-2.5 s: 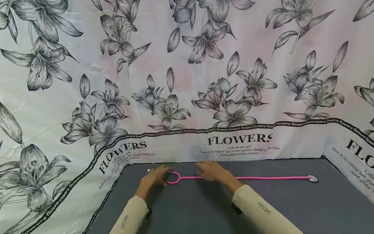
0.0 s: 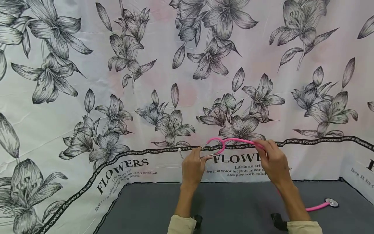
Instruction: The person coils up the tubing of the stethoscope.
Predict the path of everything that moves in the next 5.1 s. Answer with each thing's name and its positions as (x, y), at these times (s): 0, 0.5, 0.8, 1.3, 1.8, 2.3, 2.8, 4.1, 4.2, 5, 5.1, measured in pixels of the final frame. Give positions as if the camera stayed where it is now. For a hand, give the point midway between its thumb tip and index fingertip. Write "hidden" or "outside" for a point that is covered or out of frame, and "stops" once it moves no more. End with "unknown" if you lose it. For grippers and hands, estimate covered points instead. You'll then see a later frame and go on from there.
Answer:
pink stethoscope: (244, 141) (239, 158) (229, 170) (224, 165) (225, 163) (240, 155) (233, 174) (230, 169) (231, 170) (232, 174) (231, 174)
left hand: (210, 151) (209, 155) (213, 157) (221, 159) (218, 157) (210, 159) (215, 160) (231, 169) (232, 171) (235, 180) (235, 179)
right hand: (257, 144) (246, 161) (235, 173) (230, 170) (233, 166) (256, 158) (242, 178) (230, 165) (231, 164) (238, 162) (238, 161)

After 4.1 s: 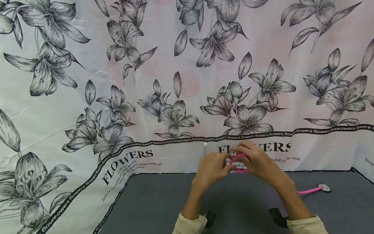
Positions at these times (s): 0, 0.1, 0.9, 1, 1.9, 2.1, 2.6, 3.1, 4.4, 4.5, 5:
pink stethoscope: (236, 162) (238, 163) (238, 167) (238, 167) (233, 150) (230, 149) (222, 146) (220, 146) (235, 155) stops
left hand: (236, 161) (238, 163) (241, 172) (241, 171) (232, 148) (229, 145) (221, 141) (220, 141) (236, 154) (237, 155) (237, 151)
right hand: (235, 157) (237, 156) (244, 154) (244, 153) (237, 152) (235, 152) (226, 156) (224, 160) (242, 147) (242, 146) (243, 143)

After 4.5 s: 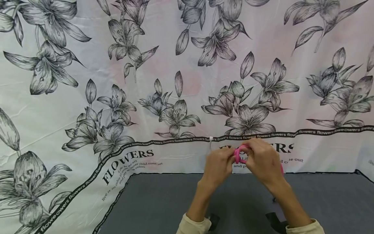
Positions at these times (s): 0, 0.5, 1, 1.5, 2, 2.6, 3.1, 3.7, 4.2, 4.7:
pink stethoscope: (238, 155) (238, 156) (240, 156) (241, 160) (237, 155) (224, 144) (222, 144) (224, 150) (233, 160) (236, 168)
left hand: (239, 155) (239, 151) (244, 160) (243, 161) (239, 156) (229, 140) (228, 143) (230, 150) (237, 162) (238, 171)
right hand: (244, 146) (245, 143) (247, 146) (252, 150) (247, 152) (229, 155) (227, 161) (234, 162) (242, 154) (243, 159)

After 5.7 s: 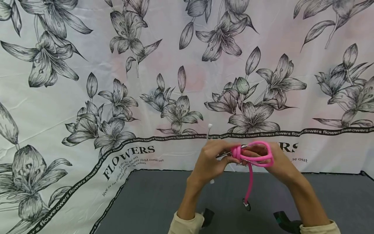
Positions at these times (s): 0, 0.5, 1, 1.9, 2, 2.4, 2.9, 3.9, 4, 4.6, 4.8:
pink stethoscope: (237, 152) (227, 141) (222, 140) (235, 161) (235, 163) (238, 167) (239, 166) (228, 144) (227, 143) (219, 139) (217, 139)
left hand: (243, 154) (233, 141) (227, 139) (239, 161) (239, 164) (242, 169) (245, 168) (233, 144) (232, 142) (226, 139) (224, 139)
right hand: (245, 153) (235, 156) (235, 162) (244, 152) (244, 154) (247, 158) (249, 155) (236, 152) (235, 153) (230, 160) (229, 164)

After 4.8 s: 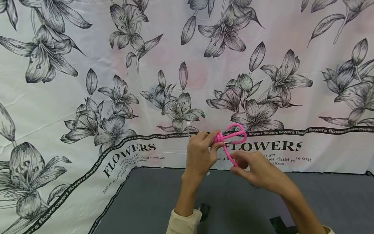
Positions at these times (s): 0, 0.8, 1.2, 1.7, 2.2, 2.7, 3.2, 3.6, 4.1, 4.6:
pink stethoscope: (219, 138) (238, 156) (237, 165) (233, 165) (228, 155) (226, 143) (221, 138) (221, 136) (226, 139) (230, 141)
left hand: (226, 138) (242, 157) (242, 167) (237, 167) (232, 155) (231, 144) (226, 137) (226, 137) (230, 139) (236, 142)
right hand: (232, 164) (251, 147) (246, 155) (245, 156) (240, 155) (235, 148) (237, 146) (241, 142) (248, 138) (252, 140)

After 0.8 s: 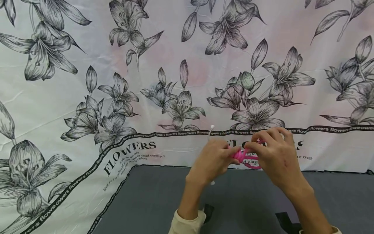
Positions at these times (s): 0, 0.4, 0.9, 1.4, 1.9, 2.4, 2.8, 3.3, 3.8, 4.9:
pink stethoscope: (239, 155) (238, 164) (234, 164) (229, 153) (227, 142) (222, 137) (222, 135) (227, 138) (231, 140) (231, 140)
left hand: (243, 156) (243, 166) (238, 166) (233, 154) (232, 142) (227, 136) (227, 135) (231, 138) (237, 140) (235, 140)
right hand: (253, 146) (247, 154) (246, 155) (241, 154) (236, 147) (238, 145) (243, 140) (249, 137) (253, 139) (251, 137)

